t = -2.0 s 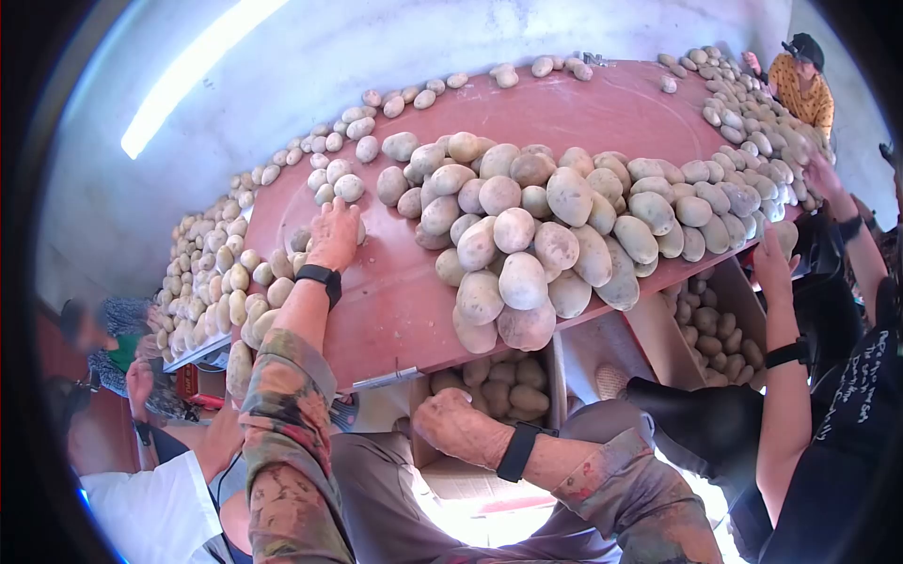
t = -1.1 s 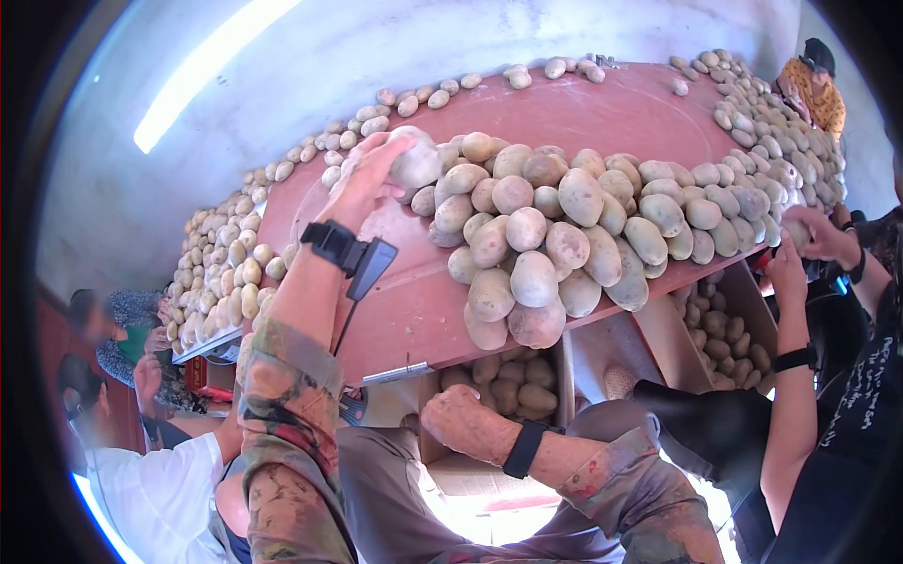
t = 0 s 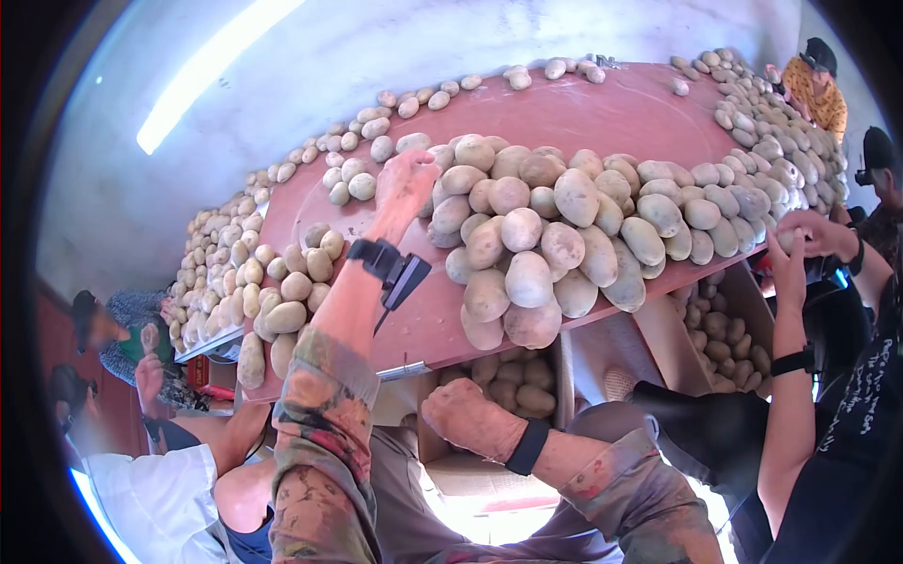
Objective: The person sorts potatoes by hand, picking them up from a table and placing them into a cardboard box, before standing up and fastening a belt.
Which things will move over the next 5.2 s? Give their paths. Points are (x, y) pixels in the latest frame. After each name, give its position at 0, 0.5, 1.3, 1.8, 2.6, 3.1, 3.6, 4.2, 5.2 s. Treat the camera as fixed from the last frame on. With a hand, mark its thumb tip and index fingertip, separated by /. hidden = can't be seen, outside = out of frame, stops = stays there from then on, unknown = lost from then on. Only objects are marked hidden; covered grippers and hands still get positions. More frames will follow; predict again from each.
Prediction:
pinkish oval potato: (319, 264) (319, 264) (307, 278) (300, 286) (363, 287) (435, 310) (411, 296) (397, 345) (392, 453)
left hand: (434, 167)/(426, 160) (426, 259)/(423, 247) (353, 288)/(344, 269) (305, 305)/(291, 275) (365, 300)/(360, 278) (442, 323)/(436, 302) (394, 292)/(408, 279) (384, 337)/(397, 319) (214, 320)/(211, 305)
right hand: (443, 420)/(443, 416) (449, 424)/(446, 419) (458, 421)/(460, 418) (453, 421)/(459, 420) (456, 438)/(451, 429) (466, 435)/(467, 429) (415, 416)/(422, 408) (394, 364)/(376, 318) (363, 440)/(368, 436)

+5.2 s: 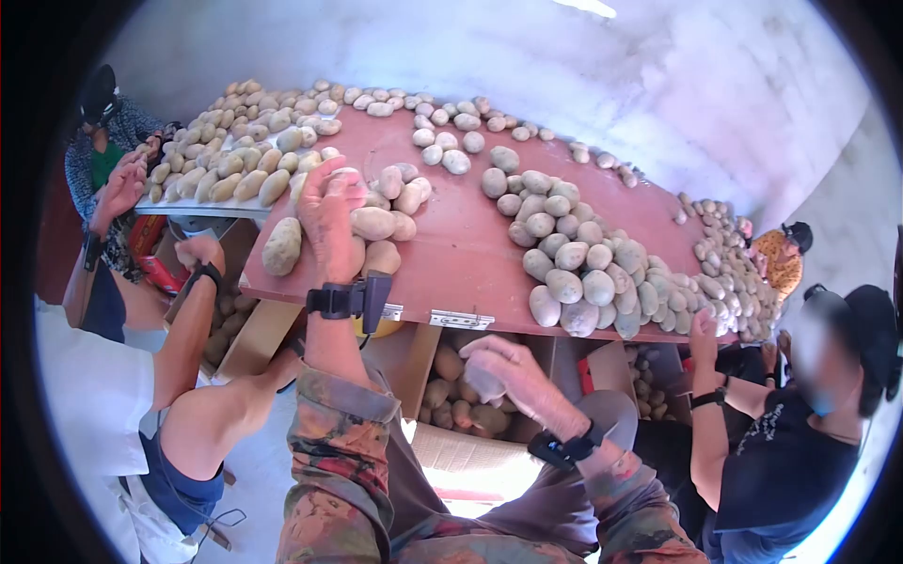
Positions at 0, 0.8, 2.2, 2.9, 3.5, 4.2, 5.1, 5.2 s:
small pale potato: (346, 186) (416, 199) (392, 149) stops
oblong tan potato: (372, 223) (372, 223) (372, 223) (372, 223) (388, 226) (511, 259) (511, 289) (512, 288)
left hand: (346, 174)/(347, 158) (424, 203)/(429, 188) (356, 188)/(355, 178) (343, 180)/(345, 171) (376, 185)/(383, 176) (387, 185)/(397, 181) (363, 197)/(361, 194) (375, 211)/(371, 206)
right hand: (477, 355)/(464, 357) (455, 386)/(465, 369) (444, 361)/(452, 346) (377, 242)/(378, 213) (373, 235)/(373, 214) (505, 262)/(516, 242) (506, 311)/(504, 283) (507, 313)/(502, 281)

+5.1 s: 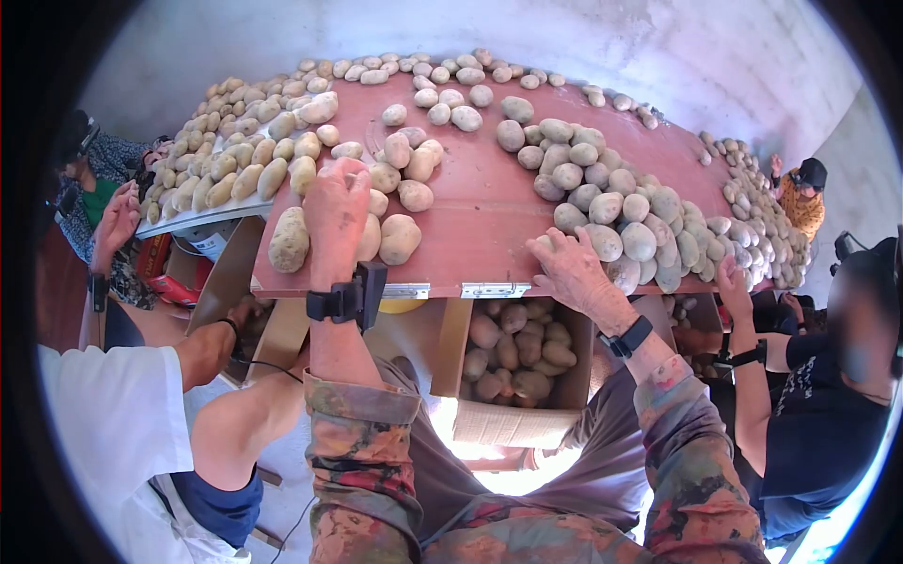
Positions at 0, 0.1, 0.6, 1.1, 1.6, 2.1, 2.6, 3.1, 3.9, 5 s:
large tan potato: (399, 238) (399, 238) (395, 232) (510, 246) (522, 255) stops
large oval potato: (367, 237) (367, 237) (367, 237) (367, 237) (367, 237) (368, 232) (442, 250) (497, 252) (486, 256) (486, 256)
round yellowish potato: hidden hidden (374, 203) (374, 203) (374, 203) (374, 203) (374, 203) (374, 203) (372, 206) (454, 225)
left hand: (366, 173)/(364, 170) (382, 186)/(378, 180) (407, 240)/(411, 215) (516, 264)/(501, 228) (503, 250)/(491, 221) (378, 254)/(364, 220) (447, 252)/(433, 217) (509, 273)/(492, 230) (367, 210)/(369, 171) (475, 188)/(466, 203)
right hand: (542, 276)/(537, 245) (543, 277)/(534, 243) (532, 275)/(527, 235) (500, 374)/(499, 364) (508, 395)/(512, 389) (504, 398)/(505, 392) (498, 407)/(500, 403) stops

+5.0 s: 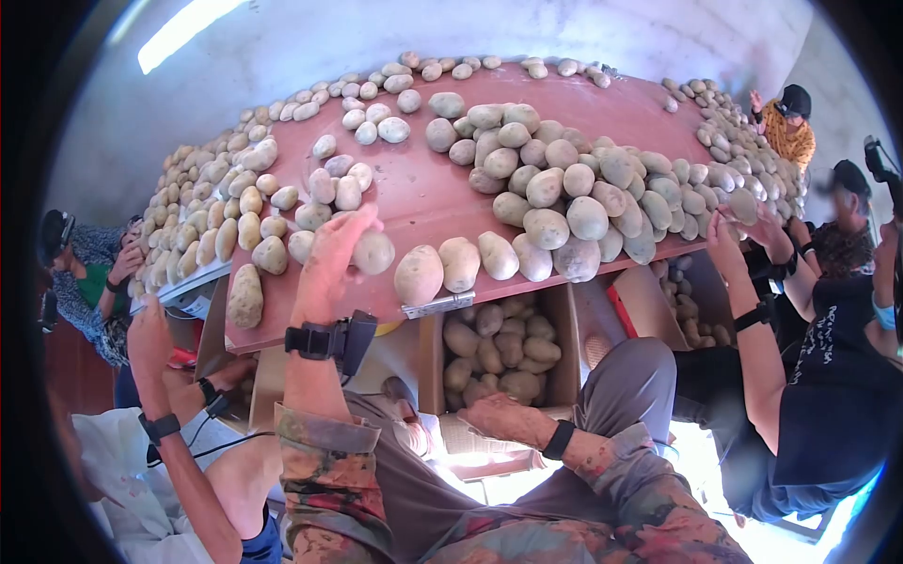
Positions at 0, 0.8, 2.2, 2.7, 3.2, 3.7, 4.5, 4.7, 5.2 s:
round yellowish potato: (372, 252) (495, 216) (507, 223) stops
round tan potato: (346, 226) (346, 226) (346, 226) (342, 226) (369, 234) (420, 215) (466, 203) (471, 205) (478, 213)
left hand: (375, 213)/(377, 228) (499, 225)/(488, 189) (394, 205)/(385, 183) (364, 241)/(359, 214) (379, 250)/(376, 225) (434, 222)/(424, 208) (482, 209)/(472, 189) (482, 211)/(475, 194) (465, 221)/(461, 208)
right hand: (475, 423)/(474, 420) (482, 421)/(484, 416) (485, 425)/(482, 417) (473, 414)/(468, 403) (481, 385)/(485, 378) (476, 378)/(477, 374) (485, 376)/(484, 372) (477, 378)/(476, 373) (475, 379)/(477, 376)

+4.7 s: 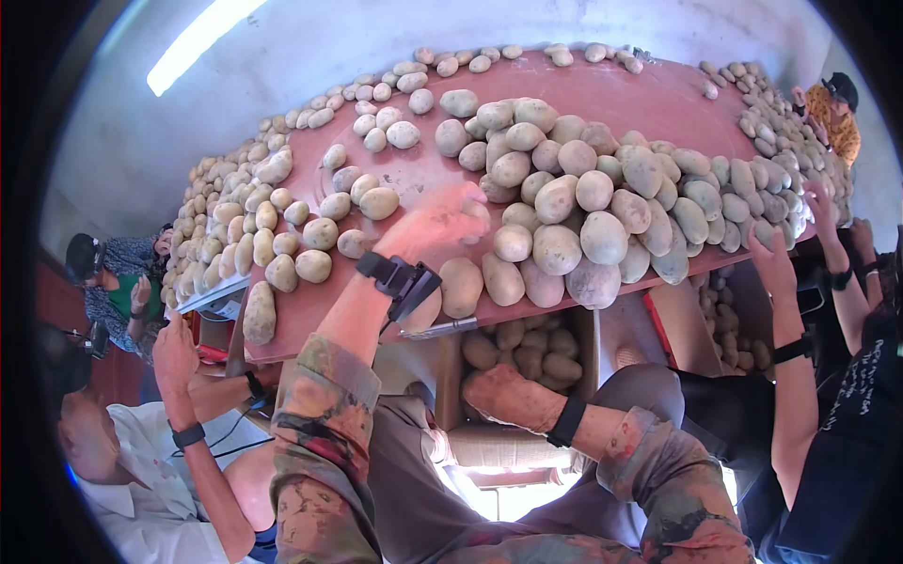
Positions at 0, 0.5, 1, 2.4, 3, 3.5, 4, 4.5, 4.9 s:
pale oval potato: (378, 203) (378, 203) (378, 203) (459, 199) stops
small pinkish potato: hidden hidden hidden hidden hidden (353, 243) (358, 248) (358, 252) (414, 225)
left hand: (481, 231)/(478, 207) (470, 237)/(468, 221) (438, 223)/(441, 198) (477, 188)/(455, 181) (465, 205)/(454, 196) (335, 223)/(330, 208) (361, 266)/(363, 227) (364, 267)/(352, 246) (436, 208)/(422, 200)

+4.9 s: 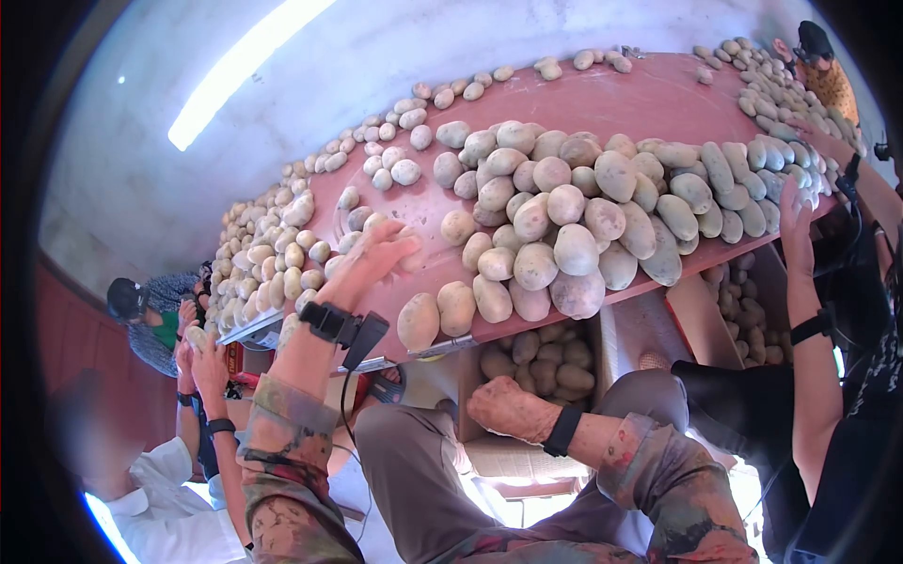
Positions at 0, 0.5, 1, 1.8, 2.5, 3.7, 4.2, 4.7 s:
small pinkish potato: (406, 257) (474, 224) (485, 224) stops
left hand: (417, 241)/(411, 235) (485, 215)/(476, 211) (449, 235)/(449, 225) (317, 235)/(326, 217) (356, 278)/(363, 268) unknown
right hand: (485, 412)/(488, 411) (485, 411)/(487, 410) (488, 411)/(491, 410) (496, 414)/(497, 409) (495, 427)/(493, 416) (505, 414)/(508, 408) (502, 412)/(507, 408) (510, 428)/(507, 418)

